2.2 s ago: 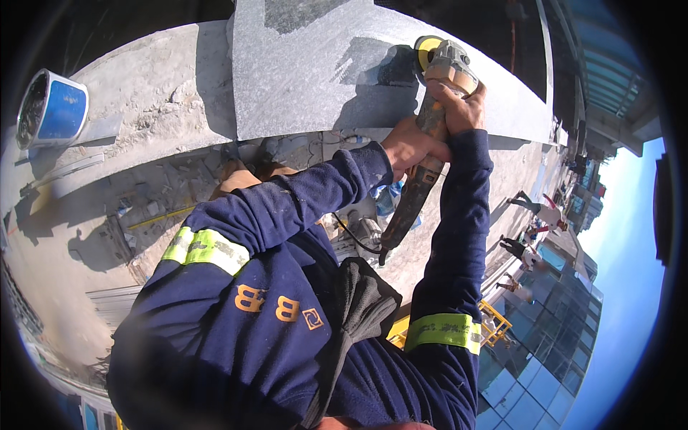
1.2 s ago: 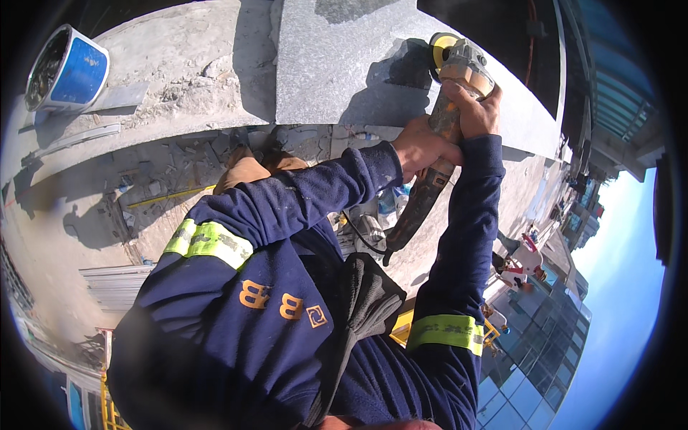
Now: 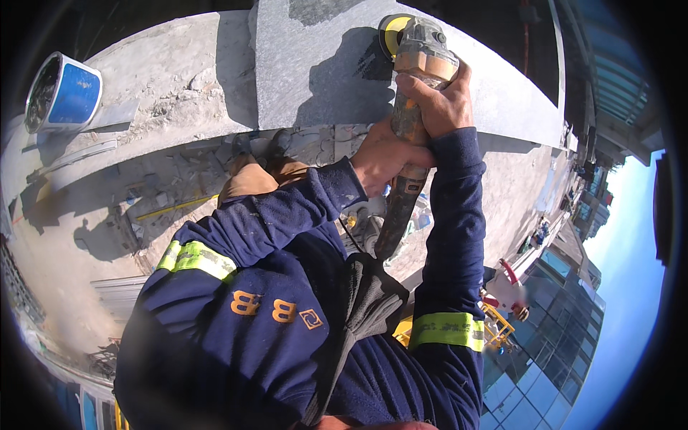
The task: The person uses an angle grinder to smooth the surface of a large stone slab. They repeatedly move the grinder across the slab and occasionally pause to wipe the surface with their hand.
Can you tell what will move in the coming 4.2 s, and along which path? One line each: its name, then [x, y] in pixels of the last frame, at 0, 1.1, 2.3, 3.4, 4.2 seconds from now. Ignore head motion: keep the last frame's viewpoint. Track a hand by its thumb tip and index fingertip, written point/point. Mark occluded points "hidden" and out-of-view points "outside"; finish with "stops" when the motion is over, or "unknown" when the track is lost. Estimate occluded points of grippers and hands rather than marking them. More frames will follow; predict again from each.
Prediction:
orange angle grinder with yellow disc: [410, 120] [400, 123] [404, 126] [447, 115] [442, 110]
left hand: [435, 160]/[435, 137] [423, 164]/[424, 136] [434, 162]/[436, 136] [463, 147]/[463, 133] [459, 142]/[461, 130]
right hand: [401, 81]/[445, 60] [388, 86]/[433, 57] [398, 84]/[441, 58] [444, 75]/[478, 75] [439, 70]/[472, 67]

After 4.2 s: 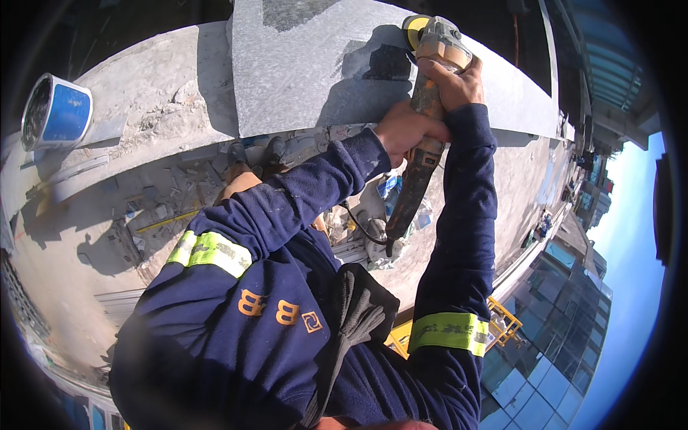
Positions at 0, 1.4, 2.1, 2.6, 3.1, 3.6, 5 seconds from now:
orange angle grinder with yellow disc: [428, 105] [405, 122] [405, 117] [397, 121] [383, 126] [441, 122] [434, 121]
left hand: [447, 137]/[449, 125] [427, 152]/[418, 119] [421, 141]/[422, 116] [416, 149]/[417, 124] [405, 156]/[404, 130] [453, 148]/[453, 132] [447, 148]/[448, 128]
right hand: [422, 65]/[457, 60] [385, 76]/[437, 46] [392, 66]/[443, 45] [385, 74]/[433, 47] [367, 80]/[416, 44] [431, 78]/[472, 69] [425, 78]/[467, 68]

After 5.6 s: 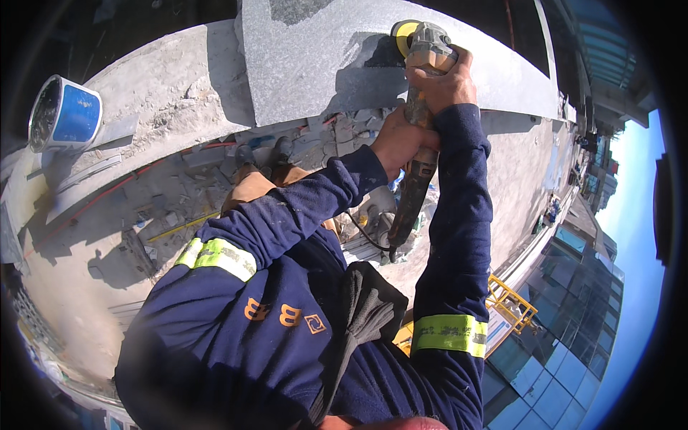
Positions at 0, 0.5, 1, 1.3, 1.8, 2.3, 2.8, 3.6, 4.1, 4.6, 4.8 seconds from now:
orange angle grinder with yellow disc: [419, 113] [438, 109] [433, 108] [431, 107] [438, 113] [432, 113] [423, 119] [438, 118] [438, 113] [427, 120] [428, 124]
left hand: [441, 139]/[440, 121] [450, 138]/[454, 119] [449, 136]/[448, 116] [448, 137]/[446, 117] [453, 141]/[449, 120] [451, 143]/[446, 119] [445, 150]/[441, 123] [453, 146]/[450, 121] [453, 141]/[453, 116] [448, 149]/[443, 126] [445, 151]/[442, 122]
right hand: [413, 71]/[455, 53] [429, 70]/[468, 58] [422, 69]/[464, 51] [419, 67]/[460, 46] [430, 73]/[469, 56] [422, 74]/[462, 52] [415, 80]/[456, 55] [430, 77]/[468, 61] [429, 73]/[468, 57] [419, 82]/[458, 59] [420, 83]/[461, 59]

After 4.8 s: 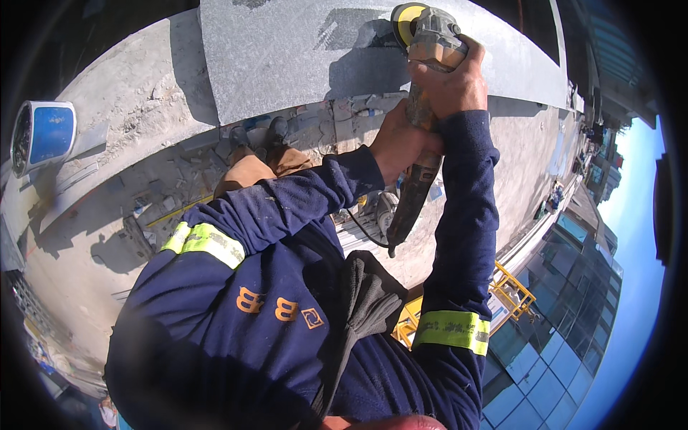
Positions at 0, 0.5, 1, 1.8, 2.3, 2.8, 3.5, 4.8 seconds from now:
right hand: [413, 64]/[462, 39] [412, 62]/[462, 38] [414, 63]/[466, 40] [418, 69]/[468, 46] [421, 64]/[468, 43] [421, 71]/[470, 49] [421, 77]/[473, 55] [425, 64]/[473, 49]

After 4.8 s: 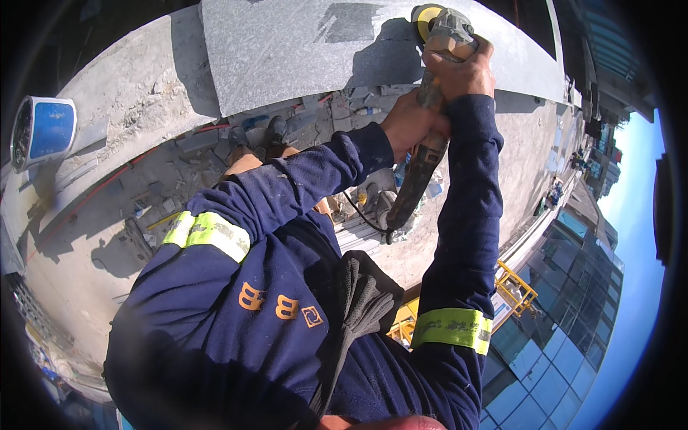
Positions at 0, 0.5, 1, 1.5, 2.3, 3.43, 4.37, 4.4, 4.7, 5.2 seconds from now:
orange angle grinder with yellow disc: [432, 100] [420, 119] [430, 119] [422, 113] [414, 127] [445, 103] [83, 191] [71, 227] [85, 351] [81, 338]
left hand: [447, 132]/[447, 106] [441, 150]/[439, 117] [445, 154]/[442, 125] [437, 151]/[434, 118] [433, 162]/[430, 128] [458, 135]/[459, 120] [165, 237]/[107, 88] [145, 266]/[74, 125] [135, 366]/[39, 286] [132, 358]/[40, 272]
right hand: [424, 57]/[470, 42] [414, 74]/[461, 50] [422, 79]/[473, 57] [411, 68]/[461, 45] [404, 82]/[455, 53] [446, 68]/[496, 63] [468, 52]/[490, 50] [452, 35]/[473, 30] [246, 50]/[246, 4] [489, 154]/[492, 162]

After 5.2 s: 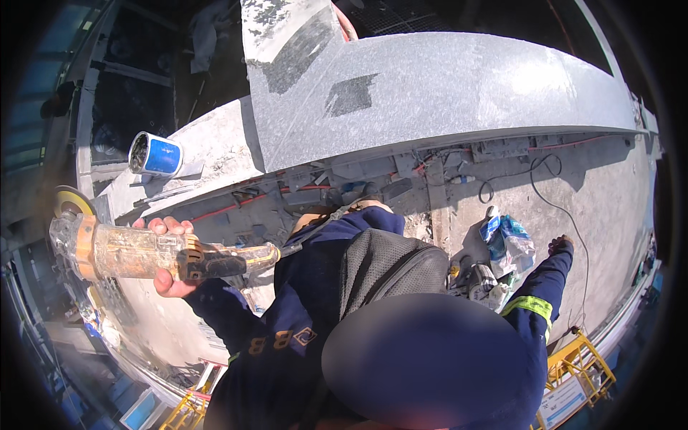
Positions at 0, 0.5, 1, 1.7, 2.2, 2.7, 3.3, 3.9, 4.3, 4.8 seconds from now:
orange angle grinder with yellow disc: [141, 254] [149, 205] [193, 156] [415, 134] [454, 64] [430, 147] [446, 137] [429, 140] [425, 152] [430, 163]
left hand: [161, 277]/[136, 218] [160, 238]/[146, 162] [221, 189]/[209, 125] [428, 198]/[424, 116] [471, 160]/[438, 44] [454, 181]/[448, 137] [455, 165]/[458, 140] [442, 160]/[446, 141] [442, 174]/[446, 146] [449, 187]/[445, 156]
right hand: [568, 214]/[574, 223] [490, 275]/[497, 273] [528, 175]/[534, 169] [401, 103]/[470, 54] unknown

